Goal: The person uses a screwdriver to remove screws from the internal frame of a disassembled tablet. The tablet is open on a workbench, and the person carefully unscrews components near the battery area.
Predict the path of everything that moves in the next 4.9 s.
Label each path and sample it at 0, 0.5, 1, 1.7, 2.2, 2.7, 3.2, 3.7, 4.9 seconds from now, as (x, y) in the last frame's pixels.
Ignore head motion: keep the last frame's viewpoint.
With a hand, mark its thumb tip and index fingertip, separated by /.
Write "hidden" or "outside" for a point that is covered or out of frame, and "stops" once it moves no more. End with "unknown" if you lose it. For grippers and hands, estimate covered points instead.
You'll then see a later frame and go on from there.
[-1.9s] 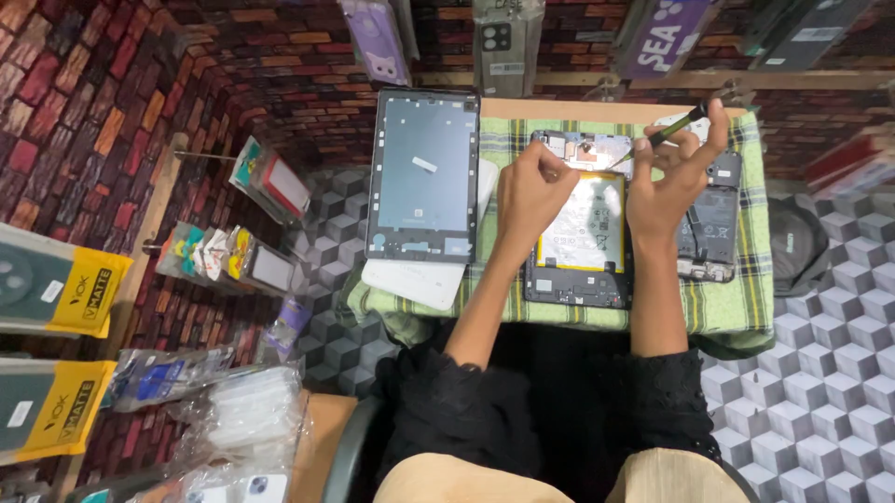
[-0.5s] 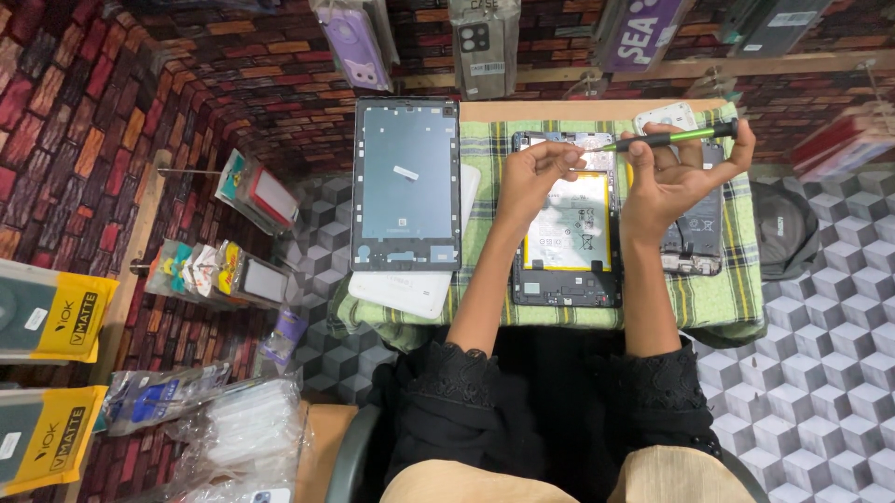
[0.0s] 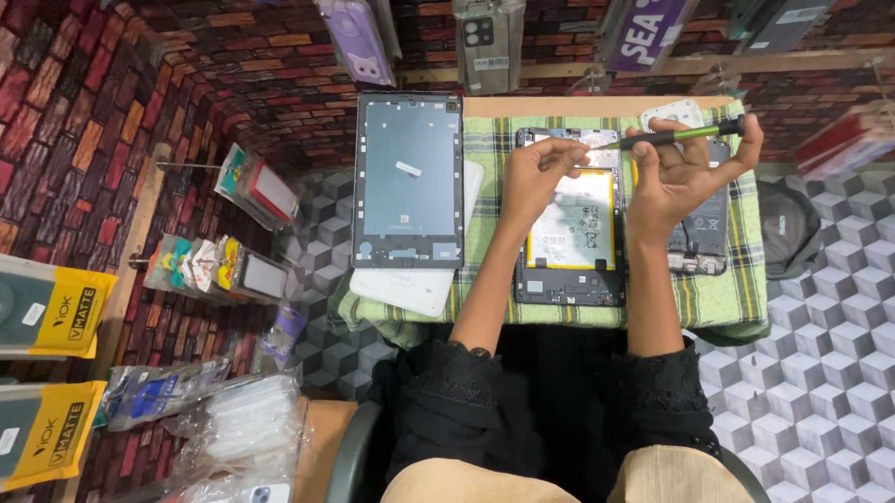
black and green precision screwdriver: (666, 136) (662, 137) (635, 135) (607, 106) (601, 106) (604, 119) (591, 130) (590, 131) (568, 125)
left hand: (585, 152)/(586, 148) (533, 164)/(540, 137) (535, 167)/(531, 139) (543, 178)/(537, 138) (542, 178)/(538, 139) (536, 174)/(538, 140) (534, 179)/(537, 140) (536, 181)/(536, 141) (531, 161)/(518, 128)
right hand: (641, 140)/(744, 128) (634, 139)/(726, 128) (606, 141)/(687, 115) (593, 113)/(651, 78) (590, 115)/(636, 78) (591, 128)/(643, 92) (571, 139)/(620, 96) (572, 139)/(620, 102) (578, 126)/(596, 99)

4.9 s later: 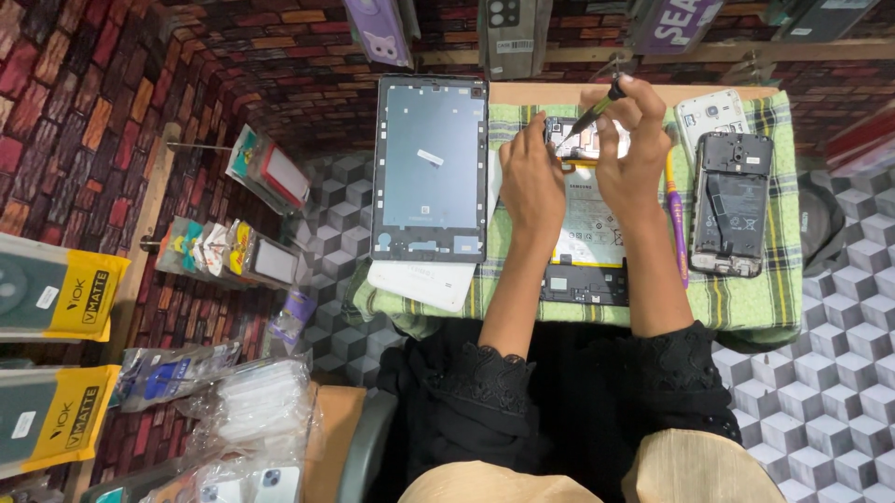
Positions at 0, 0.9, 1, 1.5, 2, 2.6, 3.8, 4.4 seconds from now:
black and green precision screwdriver: (593, 113) (586, 109) (590, 109) (706, 93) (711, 95) (696, 91) stops
left hand: (550, 149)/(538, 114) (547, 146)/(537, 116) (549, 146)/(538, 117) (555, 150)/(557, 128) (561, 152)/(560, 122) stops
right hand: (603, 114)/(624, 86) (582, 109)/(615, 75) (591, 110)/(624, 76) (703, 93)/(765, 72) (714, 95)/(769, 72) (698, 104)/(737, 71) (675, 101)/(752, 65) (676, 94)/(732, 72)

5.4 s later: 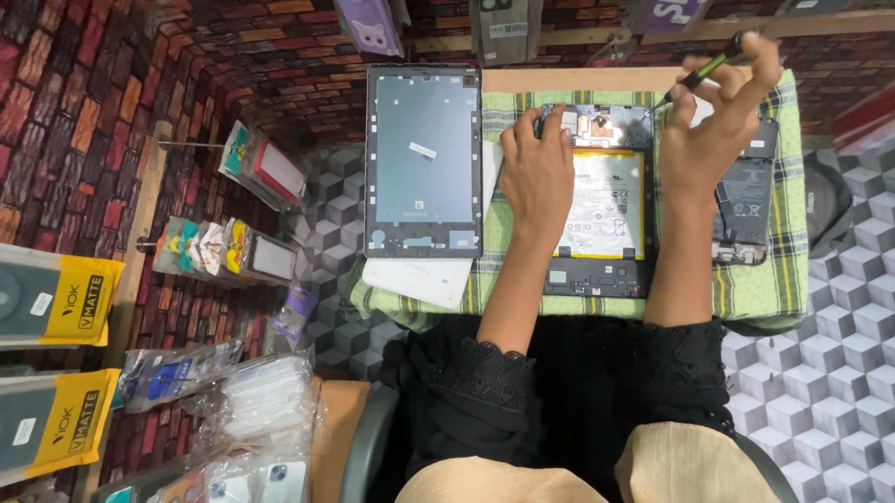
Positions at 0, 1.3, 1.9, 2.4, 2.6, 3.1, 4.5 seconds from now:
black and green precision screwdriver: (701, 74) (703, 79) (700, 76) (699, 75) (698, 76) (668, 89) (666, 90)
left hand: (567, 133)/(558, 107) (497, 202)/(497, 186) (478, 211)/(476, 208) (455, 204)/(455, 202) (459, 208)/(458, 202) (552, 161)/(543, 161) (573, 120)/(567, 102)
right hand: (688, 94)/(752, 45) (684, 79)/(748, 56) (673, 84)/(743, 56) (674, 85)/(743, 52) (676, 87)/(743, 52) (638, 93)/(727, 67) (637, 96)/(739, 73)

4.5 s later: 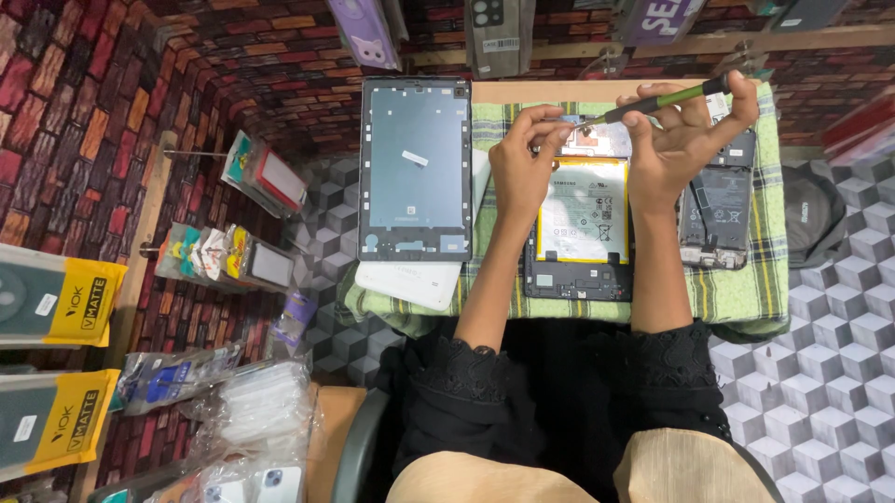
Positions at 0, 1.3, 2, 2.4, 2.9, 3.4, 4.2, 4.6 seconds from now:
black and green precision screwdriver: (654, 102) (631, 104) (638, 101) (630, 102) (643, 100) (652, 98) (627, 92) (622, 93)
left hand: (566, 130)/(560, 113) (527, 161)/(541, 129) (534, 162)/(539, 127) (542, 166)/(547, 125) (539, 173)/(549, 129) (539, 173)/(549, 132) (542, 170)/(552, 132) (547, 169)/(555, 133)
right hand: (627, 108)/(723, 85) (611, 107)/(690, 81) (616, 106)/(696, 83) (609, 105)/(680, 79) (619, 106)/(693, 81) (629, 103)/(704, 80) (615, 96)/(674, 57) (612, 101)/(655, 62)

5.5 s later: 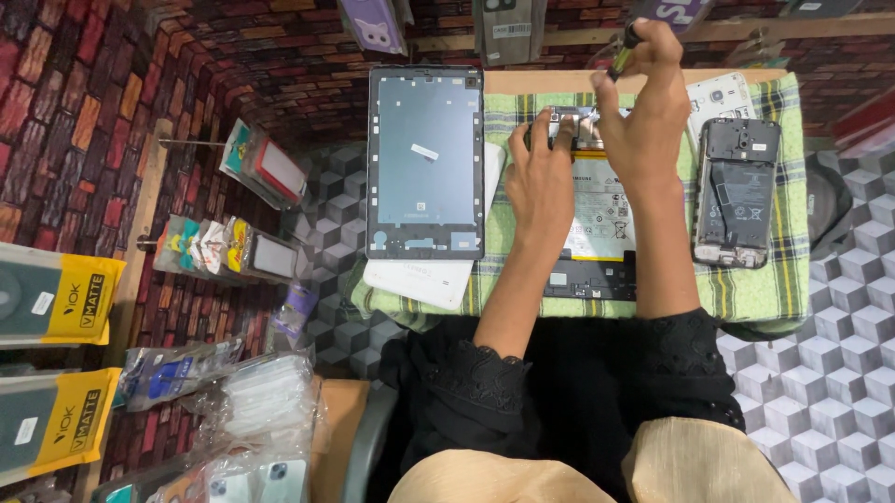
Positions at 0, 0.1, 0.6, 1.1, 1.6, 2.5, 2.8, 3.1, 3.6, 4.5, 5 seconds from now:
black and green precision screwdriver: (620, 63) (625, 67) (635, 72) (629, 81) (637, 72) (646, 77) (636, 79) stops
left hand: (555, 161)/(563, 128) (556, 158)/(565, 125) (551, 162)/(562, 125) (552, 162)/(562, 125) (551, 161)/(563, 122) (549, 163)/(562, 121) (546, 168)/(565, 118) (466, 199)/(471, 185) (477, 207)/(475, 197) (470, 197)/(463, 195) (607, 160)/(594, 159)
right hand: (610, 75)/(648, 35) (619, 76)/(657, 36) (625, 75)/(677, 45) (607, 80)/(670, 36) (635, 75)/(679, 39) (633, 83)/(694, 54) (626, 83)/(678, 52) (624, 85)/(670, 53) (626, 89)/(674, 50) (622, 88)/(671, 52) (613, 88)/(683, 48)

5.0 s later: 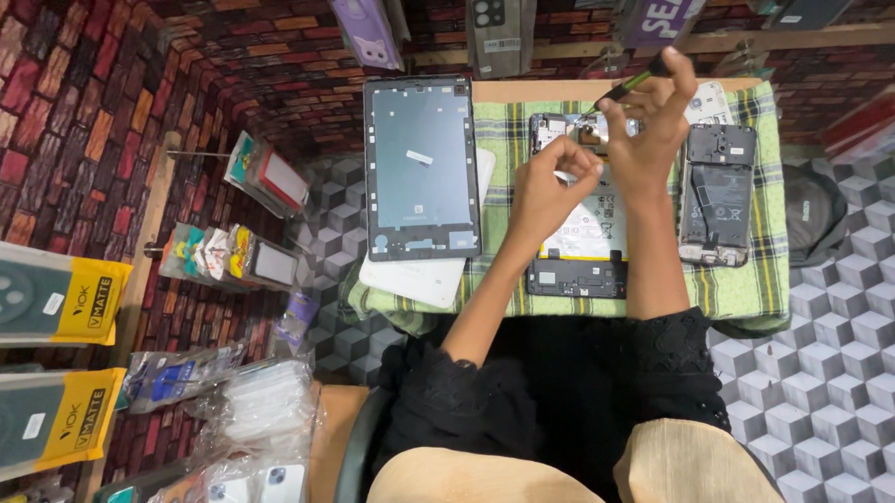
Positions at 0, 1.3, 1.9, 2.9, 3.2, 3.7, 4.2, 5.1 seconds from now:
black and green precision screwdriver: (625, 88) (658, 96) (658, 95) (615, 105) (606, 109) (612, 103) stops
left hand: (599, 167)/(587, 166) (569, 138)/(558, 135) (569, 139)/(562, 133) (536, 163)/(543, 140) (535, 166)/(544, 131) (540, 166)/(545, 126) (540, 163)/(552, 118) (536, 163)/(549, 136)
right hand: (604, 98)/(668, 60) (633, 111)/(740, 67) (631, 110)/(739, 68) (602, 115)/(663, 71) (592, 119)/(643, 70) (601, 111)/(659, 71) (607, 104)/(671, 69) (607, 111)/(666, 72)

